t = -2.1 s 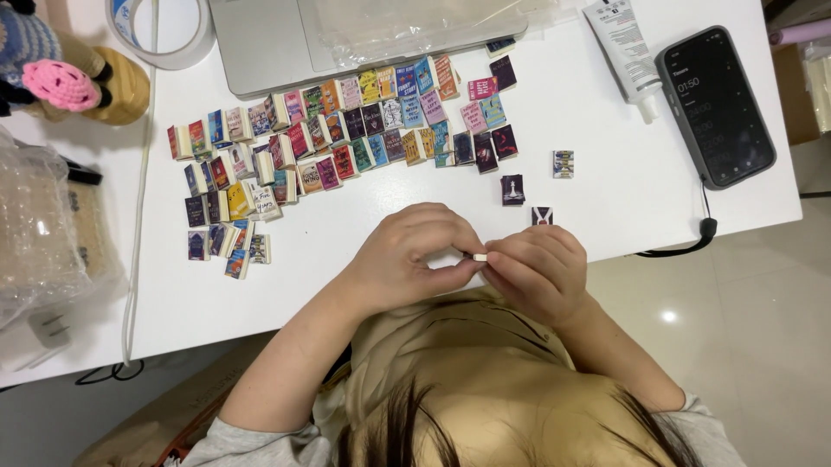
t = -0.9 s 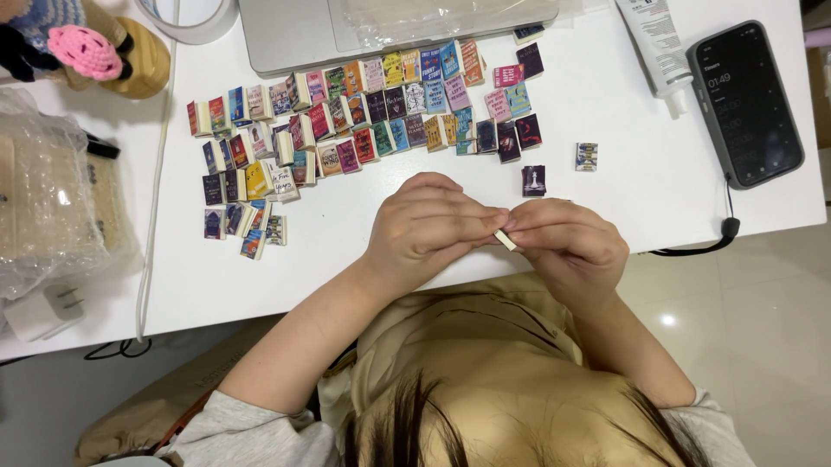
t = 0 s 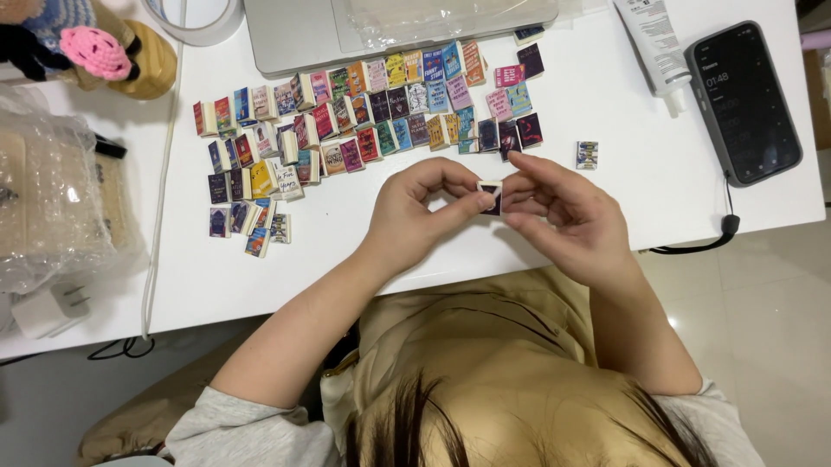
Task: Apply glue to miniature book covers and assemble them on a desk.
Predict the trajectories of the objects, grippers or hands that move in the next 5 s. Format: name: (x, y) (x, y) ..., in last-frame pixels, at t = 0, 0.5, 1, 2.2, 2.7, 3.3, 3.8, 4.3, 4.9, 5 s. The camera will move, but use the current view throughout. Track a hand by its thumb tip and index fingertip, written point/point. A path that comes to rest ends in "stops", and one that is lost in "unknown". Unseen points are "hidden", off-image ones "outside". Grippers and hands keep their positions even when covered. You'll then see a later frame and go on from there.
dark miniature book with apple cover: (490, 198) (498, 206) (564, 148) (578, 117) (560, 119) (560, 119) hidden hidden hidden hidden
dark miniature book with apple cover: (562, 205) (562, 205) (562, 205) (562, 205) (562, 205) (569, 174) (556, 124) (555, 143) stops
left hand: (484, 200)/(482, 185) (465, 167)/(491, 192) (486, 193)/(490, 185) (477, 187)/(467, 185) (467, 175)/(471, 171) (420, 147)/(437, 139) (391, 146)/(407, 142) (385, 143)/(401, 138) (375, 144)/(393, 138) (377, 142)/(396, 140)
right hand: (509, 219)/(512, 158) (495, 213)/(502, 184) (556, 166)/(568, 129) (574, 138)/(586, 99) (577, 232)/(574, 172) (571, 196)/(572, 164) (558, 143)/(561, 114) (551, 162)/(552, 113) (512, 104)/(494, 102) (510, 104)/(493, 102)

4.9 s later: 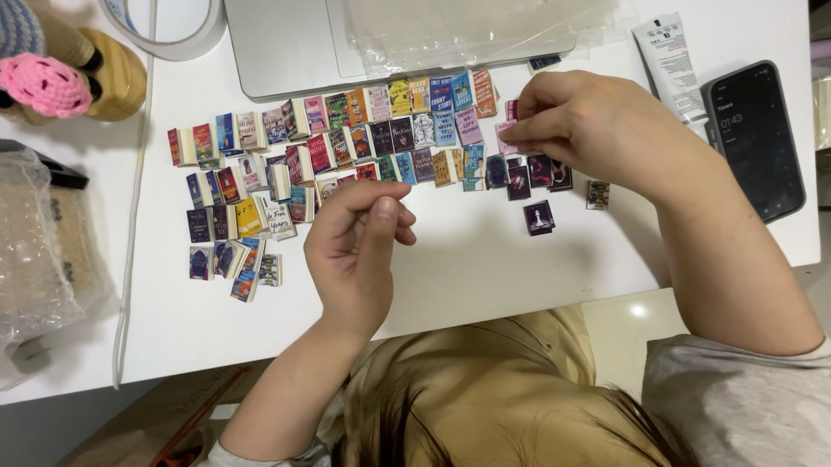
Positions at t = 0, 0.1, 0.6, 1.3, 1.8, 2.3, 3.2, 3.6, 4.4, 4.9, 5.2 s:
pale pink miniature book: (506, 137) (507, 136) (500, 137) (528, 146) stops
hot pink miniature book: (512, 109) (512, 109) (519, 107) (530, 105) (515, 113) (523, 118) (523, 118) (529, 115) (552, 138) (554, 129) (540, 116)
plain dark purple miniature book: hidden hidden hidden hidden hidden (561, 119) (564, 130) (577, 127) stops
left hand: (383, 203)/(402, 194) (385, 202)/(406, 196) (459, 224)/(469, 217) (486, 139)/(484, 153) (484, 135)/(488, 131) (484, 162)/(502, 133) (455, 178)/(474, 164) (452, 179)/(470, 160) (450, 164)/(460, 163) (461, 160)/(456, 164) (448, 158)/(455, 156)
right hand: (525, 143)/(504, 139) (522, 143)/(503, 139) (512, 146)/(495, 129) (570, 105)/(531, 105) (549, 126)/(523, 128) (589, 124)/(574, 105) (569, 122)/(560, 104) (538, 129)/(539, 99) (559, 146)/(563, 121) (564, 137)/(567, 113) (555, 127)/(560, 102)

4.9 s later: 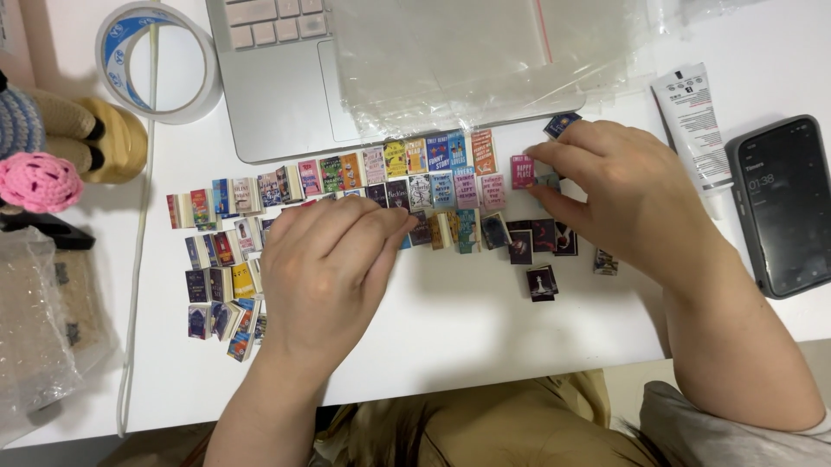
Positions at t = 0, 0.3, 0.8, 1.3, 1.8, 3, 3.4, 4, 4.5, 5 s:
hot pink miniature book: (522, 171) (508, 157) (511, 152) (512, 156) (514, 147) stops
plain dark purple miniature book: (558, 160) (558, 160) (558, 160) (558, 160) (558, 160) (558, 160) (558, 160) (568, 153) (567, 143) (567, 143)
navy miniature book: (562, 125) (562, 125) hidden hidden hidden (600, 134) (600, 135) (597, 155) (597, 155) hidden
left hand: (408, 216)/(400, 222) (391, 215)/(399, 213) (401, 221)/(403, 220) (409, 225)/(405, 220) (414, 225)/(410, 220) (408, 225)/(406, 219) (439, 242)/(444, 257) (429, 252)/(449, 275) (463, 256)/(440, 269) (486, 251)/(496, 221)
right hand: (533, 179)/(535, 156) (524, 168)/(527, 144) (562, 163)/(501, 152) (563, 154)/(511, 138) (565, 161)/(510, 154) (614, 162)/(619, 128) (616, 150)/(605, 129) (581, 187)/(572, 121) (575, 177)/(589, 118) (530, 242)/(539, 217)

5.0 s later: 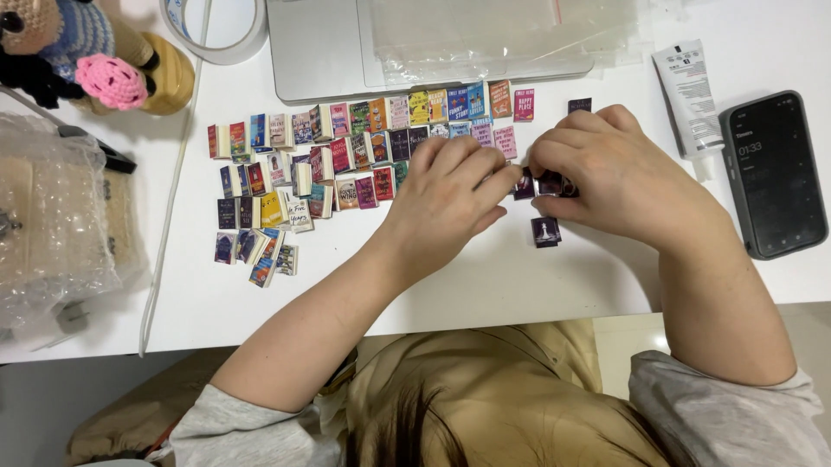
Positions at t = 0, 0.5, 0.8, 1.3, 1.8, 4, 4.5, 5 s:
miniature book with dark blue oval cover: (505, 181) (499, 184) (499, 184) (502, 186) (504, 189) (574, 105) (430, 173) (433, 180)
miniature book with dark blue oval cover: hidden hidden hidden hidden hidden hidden (428, 168) (409, 180)
left hand: (498, 208)/(510, 175) (484, 216)/(499, 151) (471, 204)/(484, 164) (466, 184)/(472, 190) (436, 184)/(469, 191) (513, 141)/(521, 80) (430, 194)/(417, 139) (423, 206)/(396, 152)
right hand: (538, 203)/(548, 180) (535, 205)/(539, 172) (526, 214)/(528, 162) (519, 210)/(519, 165) (526, 208)/(519, 169) (586, 124)/(577, 92) (452, 181)/(455, 145) (453, 188)/(448, 151)

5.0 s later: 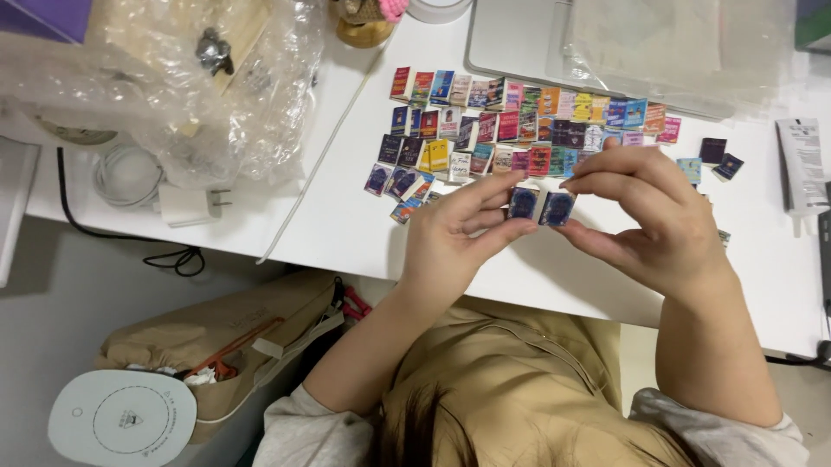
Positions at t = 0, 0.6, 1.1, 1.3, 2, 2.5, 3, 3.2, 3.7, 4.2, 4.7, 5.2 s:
miniature book with dark blue oval cover: (558, 209) (390, 201) (374, 197) (374, 195) (374, 195) (376, 192) (378, 192) (376, 187) (378, 184) (381, 183) (395, 182) (398, 183)
miniature book with dark blue oval cover: (523, 204) (385, 205) (368, 201) (368, 200) hidden hidden hidden hidden hidden hidden hidden hidden
miniature book with purple arch cover: (401, 183) (401, 183) (395, 189) (415, 193) (386, 191) (385, 188) (390, 192) (387, 192) (404, 194) (409, 194) stops
left hand: (530, 230)/(518, 175) (404, 216)/(383, 188) (383, 207)/(370, 182) (386, 207)/(370, 190) (384, 203)/(372, 173) (388, 202)/(372, 172) (384, 199)/(374, 170) (375, 195)/(370, 164) (374, 195)/(368, 158) (375, 194)/(365, 159) (392, 193)/(384, 171) (396, 198)/(394, 175)
right hand: (565, 221)/(573, 187) (469, 258)/(467, 207) (416, 214)/(449, 201) (445, 216)/(464, 196) (405, 206)/(414, 184) (399, 209)/(419, 191) (398, 212)/(409, 188) (395, 211)/(395, 187) (418, 216)/(404, 200) (418, 214)/(414, 199) (423, 210)/(420, 200) (418, 210)/(421, 200)

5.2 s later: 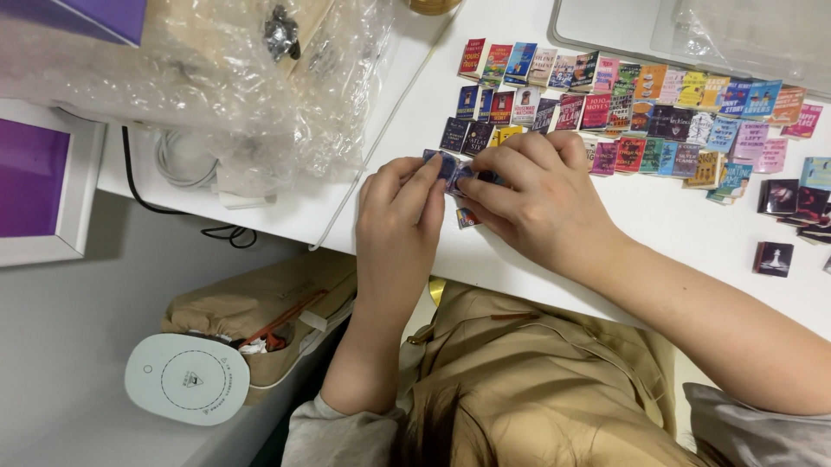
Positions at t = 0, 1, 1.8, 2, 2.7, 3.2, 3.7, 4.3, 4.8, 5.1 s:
blue and orange miniature book: (467, 217) (467, 217) (476, 217) (477, 215) (471, 223) (481, 219) (495, 215) (504, 186) stops
grey patterned miniature book: hidden (510, 212) (516, 210) (521, 216) (523, 226) hidden hidden (530, 209) stops
left hand: (438, 182)/(438, 157) (453, 208)/(452, 165) (484, 235)/(468, 211) (481, 236)/(470, 218) (482, 237)/(458, 203) (488, 248)/(460, 188) (451, 229)/(435, 183) (454, 225)/(439, 185) (457, 224)/(442, 187) (482, 245)/(474, 233)
right hand: (462, 196)/(465, 185) (533, 189)/(518, 171) (539, 234)/(519, 207) (536, 248)/(524, 221) (525, 222)/(503, 204) (495, 249)/(496, 223) (494, 229)/(504, 220) (531, 240)/(546, 219) (531, 224)/(550, 215) (600, 248)/(619, 244)

